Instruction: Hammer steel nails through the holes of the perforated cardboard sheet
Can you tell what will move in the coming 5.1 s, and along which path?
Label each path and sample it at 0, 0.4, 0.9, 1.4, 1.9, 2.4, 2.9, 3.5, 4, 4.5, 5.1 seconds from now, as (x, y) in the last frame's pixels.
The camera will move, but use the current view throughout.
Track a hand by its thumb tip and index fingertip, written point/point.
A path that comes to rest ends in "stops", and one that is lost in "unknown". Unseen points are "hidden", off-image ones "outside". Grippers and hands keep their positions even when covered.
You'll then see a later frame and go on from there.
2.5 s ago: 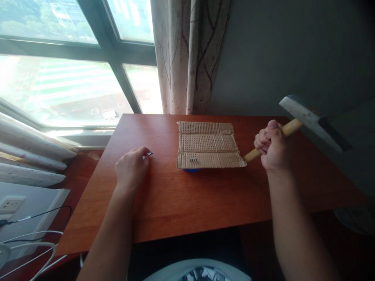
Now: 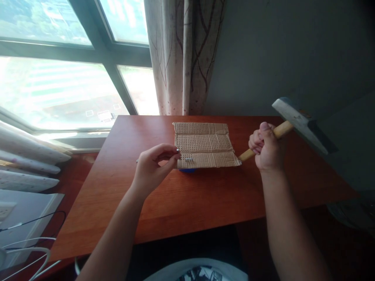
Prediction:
hammer with wooden handle: (283, 129) (281, 129) (282, 130) (283, 130) (283, 129) (283, 130) (283, 130) (282, 130) (282, 130) (237, 139) (207, 145)
steel nail: (178, 154) (183, 155) (183, 156) stops
left hand: (178, 158)/(176, 154) (180, 157)/(181, 155) (180, 157)/(181, 156) (180, 158)/(181, 156) (179, 158)/(181, 156) (179, 157)/(181, 156) (180, 158)/(181, 156) (180, 158)/(181, 157) (180, 159)/(182, 158) stops
right hand: (261, 123)/(267, 142) (259, 123)/(266, 142) (261, 124)/(267, 142) (263, 123)/(268, 142) (262, 124)/(268, 142) (261, 124)/(267, 142) (263, 123)/(267, 142) (262, 124)/(267, 142) (261, 124)/(267, 143) (228, 141)/(235, 146) (204, 150)/(218, 158)

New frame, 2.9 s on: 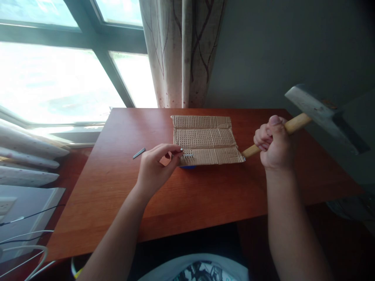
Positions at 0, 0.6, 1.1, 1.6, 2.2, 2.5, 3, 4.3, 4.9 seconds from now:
hammer with wooden handle: (296, 123) (296, 123) (295, 124) (242, 133) (209, 140) (206, 143) (206, 143) (205, 144) (203, 151)
left hand: (178, 154)/(180, 152) (179, 155)/(180, 153) (179, 155)/(181, 154) (179, 155)/(183, 154) (180, 155)/(183, 155) (181, 155)/(184, 155) (180, 156)/(184, 156) (182, 163)/(183, 153) (182, 163)/(182, 145)
right hand: (274, 116)/(276, 138) (272, 116)/(276, 138) (272, 117)/(275, 138) (232, 136)/(239, 142) (206, 147)/(221, 156) (203, 148)/(218, 156) (203, 148)/(217, 157) (200, 150)/(213, 159) (200, 155)/(210, 161)

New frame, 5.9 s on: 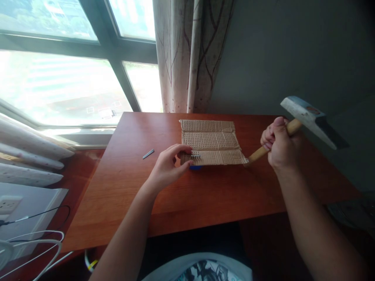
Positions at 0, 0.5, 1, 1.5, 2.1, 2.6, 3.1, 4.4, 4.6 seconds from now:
hammer with wooden handle: (292, 127) (291, 123) (287, 121) (287, 121) (289, 121) stops
steel nail: hidden hidden hidden (150, 153) (150, 153) (151, 153) (154, 156) (187, 152) (187, 153)
left hand: (189, 162)/(191, 153) (189, 162)/(191, 154) (170, 146)/(167, 137) (150, 154)/(149, 154) (151, 154)/(150, 155) (151, 153)/(150, 155) (154, 156)/(153, 158) (188, 155)/(187, 153) (188, 156)/(186, 153)
right hand: (277, 117)/(276, 135) (282, 113)/(274, 134) (269, 112)/(272, 133) (271, 113)/(272, 135) (270, 113)/(272, 134) (273, 114)/(272, 135) stops

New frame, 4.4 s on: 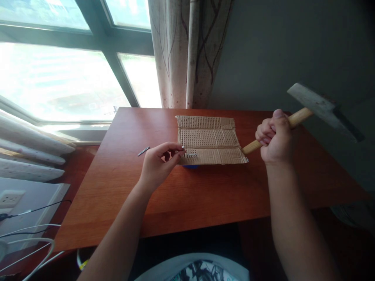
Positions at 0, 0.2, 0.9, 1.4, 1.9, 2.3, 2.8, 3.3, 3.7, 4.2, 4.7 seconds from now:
hammer with wooden handle: (298, 118) (299, 118) (298, 119) (298, 119) (297, 119) (252, 130) (214, 140) (209, 142) (207, 146) stops
right hand: (279, 108)/(278, 132) (280, 110)/(279, 132) (277, 110)/(280, 133) (282, 107)/(279, 133) (278, 109)/(278, 134) (237, 128)/(246, 140) (205, 145)/(221, 153) (199, 147)/(217, 156) (199, 151)/(216, 161) stops

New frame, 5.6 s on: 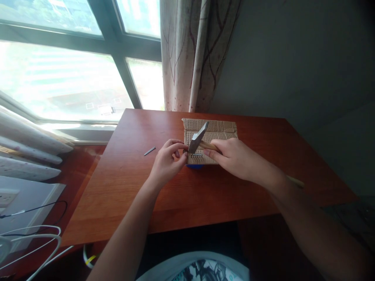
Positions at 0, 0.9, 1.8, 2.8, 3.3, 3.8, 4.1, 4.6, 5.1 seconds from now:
hammer with wooden handle: (212, 148) (213, 148) (296, 127) (291, 123) (294, 124) stops
steel nail: hidden hidden hidden (152, 149) (164, 148) (180, 146) (186, 150) stops
left hand: (187, 154)/(190, 150) (187, 154)/(190, 151) (186, 150)/(188, 147) (152, 150)/(151, 151) (161, 153)/(160, 155) (183, 149)/(180, 147) (187, 152)/(185, 150) stops
right hand: (204, 150)/(219, 159) (206, 152)/(220, 160) (287, 116)/(281, 136) (275, 116)/(274, 138) (275, 116)/(277, 138) stops

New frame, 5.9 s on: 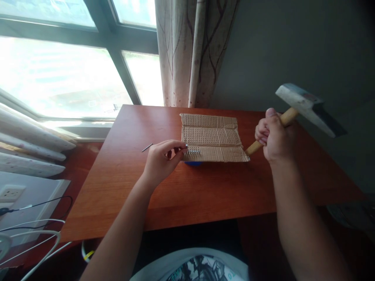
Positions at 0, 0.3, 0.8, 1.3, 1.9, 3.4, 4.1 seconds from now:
hammer with wooden handle: (288, 117) (246, 138) (212, 135) (210, 137) (210, 137) (208, 142) (214, 138)
right hand: (269, 109)/(271, 134) (229, 137)/(233, 140) (206, 140)/(218, 148) (205, 142)/(216, 150) (204, 141)/(214, 150) (203, 145)/(212, 154) (209, 143)/(219, 152)

